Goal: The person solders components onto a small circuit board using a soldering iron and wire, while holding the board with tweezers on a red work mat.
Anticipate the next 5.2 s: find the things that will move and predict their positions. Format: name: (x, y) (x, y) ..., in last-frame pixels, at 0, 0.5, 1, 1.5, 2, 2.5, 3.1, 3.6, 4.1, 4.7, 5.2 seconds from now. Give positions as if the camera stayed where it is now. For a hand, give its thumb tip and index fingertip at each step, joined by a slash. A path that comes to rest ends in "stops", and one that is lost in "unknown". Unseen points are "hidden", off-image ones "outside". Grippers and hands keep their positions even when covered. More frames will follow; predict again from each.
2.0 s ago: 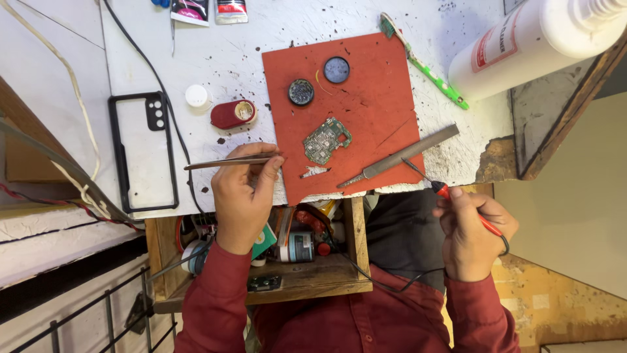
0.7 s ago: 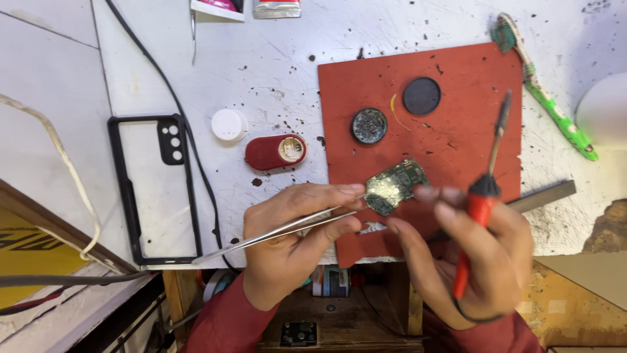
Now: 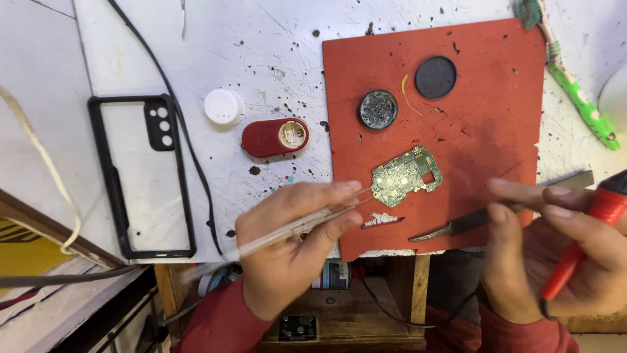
red soldering iron: (609, 199) (518, 237) (484, 247) (482, 253) (495, 276) (485, 275) (485, 275) (477, 269) (473, 269) (473, 264) (490, 280)
metal tweezers: (279, 235) (320, 254) (334, 233) (331, 222) (335, 219) (336, 222) (329, 223) stops
left hand: (356, 217)/(344, 188) (378, 224)/(363, 198) (375, 207)/(362, 188) (368, 204)/(354, 191) (370, 202)/(352, 195) (373, 207)/(355, 201) (365, 205)/(350, 199) (367, 201)/(351, 192) (367, 199)/(351, 191) stops
right hand: (494, 213)/(543, 219) (523, 252)/(554, 239) (498, 265)/(504, 236) (515, 272)/(513, 246) (536, 287)/(523, 273) (510, 288)/(510, 264) (512, 280)/(505, 259) (501, 269)/(494, 255) (507, 284)/(490, 264) (495, 289)/(494, 254) (520, 276)/(503, 269)

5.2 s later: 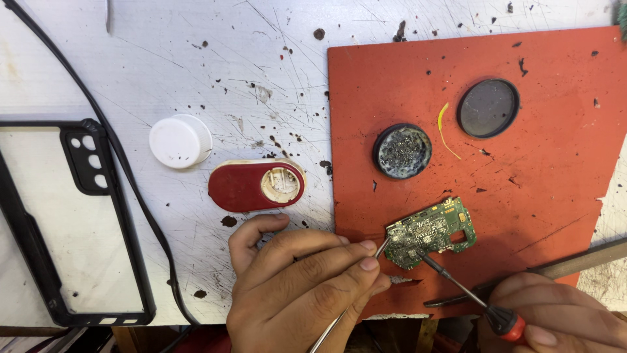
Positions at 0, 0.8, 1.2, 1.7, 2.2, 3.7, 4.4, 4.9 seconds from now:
red soldering iron: (505, 323) (510, 324) (501, 325) (502, 329) (493, 319) (497, 312) (512, 315) (501, 310)
metal tweezers: (340, 316) (339, 329) (344, 320) (347, 324) (341, 318) (333, 316) (340, 316) (342, 324)
left hand: (388, 273)/(373, 272) (399, 294)/(385, 282) (397, 293)/(380, 283) (401, 301)/(385, 289) (395, 293)/(372, 283) (386, 278)/(362, 270) (391, 286)/(369, 278) (397, 289)/(377, 277)
right hand: (541, 325)/(521, 313) (541, 327)/(538, 315) (526, 335)/(530, 325) (521, 339)/(527, 333) (511, 345)/(523, 316) (502, 332)/(532, 307) (527, 333)/(547, 308) (514, 339)/(535, 310)

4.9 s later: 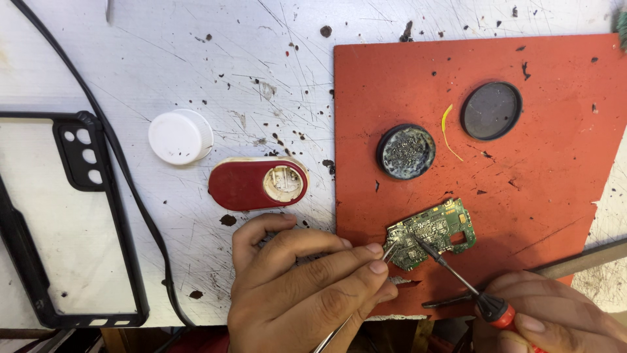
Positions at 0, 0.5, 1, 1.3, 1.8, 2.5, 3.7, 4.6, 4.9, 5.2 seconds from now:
red soldering iron: (495, 309) (489, 307) (486, 307) (487, 306) (490, 307) (558, 303) outside (599, 251) (598, 253) (591, 253)
metal tweezers: (343, 323) (336, 334) (329, 347) (330, 347) (329, 345) outside (566, 284) (501, 203) (498, 203) (495, 205)
round black tin of flux: (406, 151) (406, 151) (406, 151) (406, 151) (406, 151) (406, 151) (406, 151) (437, 160) stops
left hand: (398, 287)/(379, 275) (398, 287)/(382, 273) (394, 283)/(383, 275) (393, 284)/(381, 276) (390, 284)/(381, 276) outside/(355, 305) (444, 225)/(451, 151) (443, 203)/(444, 149) (437, 206)/(440, 148) (433, 209)/(446, 153)
right hand: (507, 337)/(528, 309) (511, 343)/(515, 305) (481, 315)/(505, 305) (480, 310)/(503, 306) (507, 317)/(500, 300) (547, 331)/(545, 301) (581, 318)/outside (544, 243)/(574, 269) (546, 242)/(575, 271) (545, 244)/(568, 270)

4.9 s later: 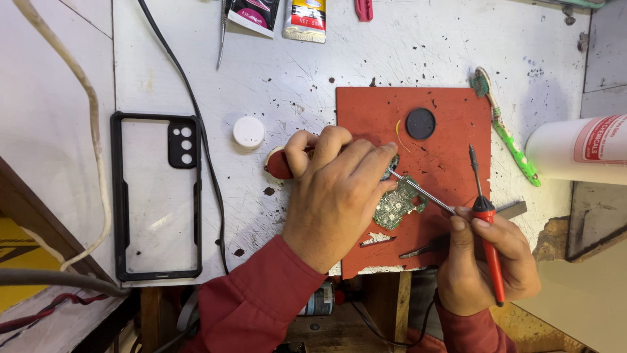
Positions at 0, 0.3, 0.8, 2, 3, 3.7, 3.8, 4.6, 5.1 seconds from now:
red soldering iron: (484, 212) (480, 211) (479, 210) (522, 221) (496, 250) (530, 234) (522, 236) (509, 235) (507, 237)
metal tweezers: (430, 196) (428, 196) (432, 198) (463, 209) (441, 243) (473, 232) (464, 233) (454, 234) (452, 233)
round black tin of flux: (390, 164) (390, 163) hidden (360, 146) stops
left hand: (394, 186)/(389, 150) (393, 187)/(392, 150) (386, 178)/(401, 149) (386, 169)/(365, 130) (368, 171)/(374, 159) (383, 185)/(379, 170) (388, 194)/(384, 176) (384, 194)/(385, 181) (382, 197)/(382, 187)
right hand: (460, 215)/(477, 225) (459, 214)/(473, 224) (460, 215)/(472, 222) (495, 234)/(527, 236) (465, 255)/(488, 260) (490, 246)/(533, 252) (483, 242)/(523, 251) (474, 242)/(511, 253) (474, 244)/(509, 254)

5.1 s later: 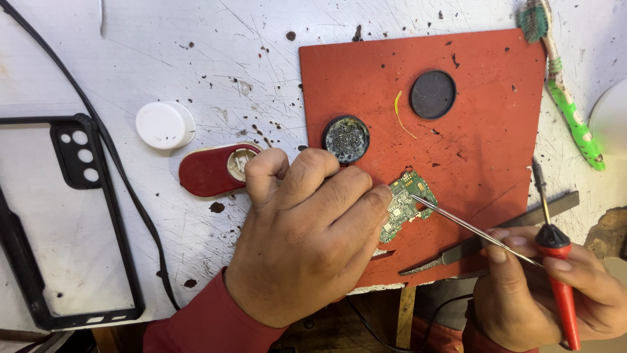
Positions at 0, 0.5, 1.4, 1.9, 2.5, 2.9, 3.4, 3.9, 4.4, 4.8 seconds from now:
red soldering iron: (553, 243) (564, 244) (518, 245) (486, 268) (490, 270) (492, 275) (493, 276) (493, 277) (493, 275) (494, 270)
metal tweezers: (476, 230) (484, 228) (309, 237) (325, 234) (352, 237) (366, 237) (374, 238) stops
small green circuit board: (406, 204) (403, 206) (435, 204) (415, 188) stops
left hand: (379, 214)/(379, 201) (384, 215)/(387, 198) (406, 213)/(385, 188) (401, 207)/(378, 200) (416, 221)/(387, 192) (417, 217)/(387, 198) (422, 218)/(394, 198) stops
right hand: (505, 247)/(552, 266) (506, 244)/(558, 263) (546, 267)/(558, 251) (499, 278)/(512, 263) (503, 279)/(512, 260) (511, 301)/(513, 268) (511, 304)/(516, 270) (511, 304)/(515, 270) (510, 295)/(514, 270) (515, 287)/(516, 265)

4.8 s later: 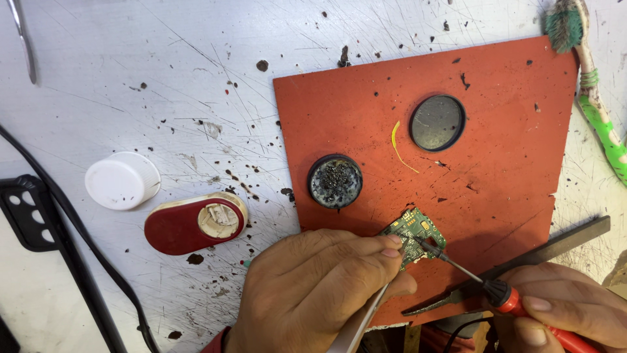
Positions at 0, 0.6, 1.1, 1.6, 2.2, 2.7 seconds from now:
right hand: (525, 315)/(528, 295) (530, 315)/(526, 296) (530, 310)/(522, 292) (537, 310)/(531, 293) (535, 305)/(527, 293) (538, 301)/(538, 285)

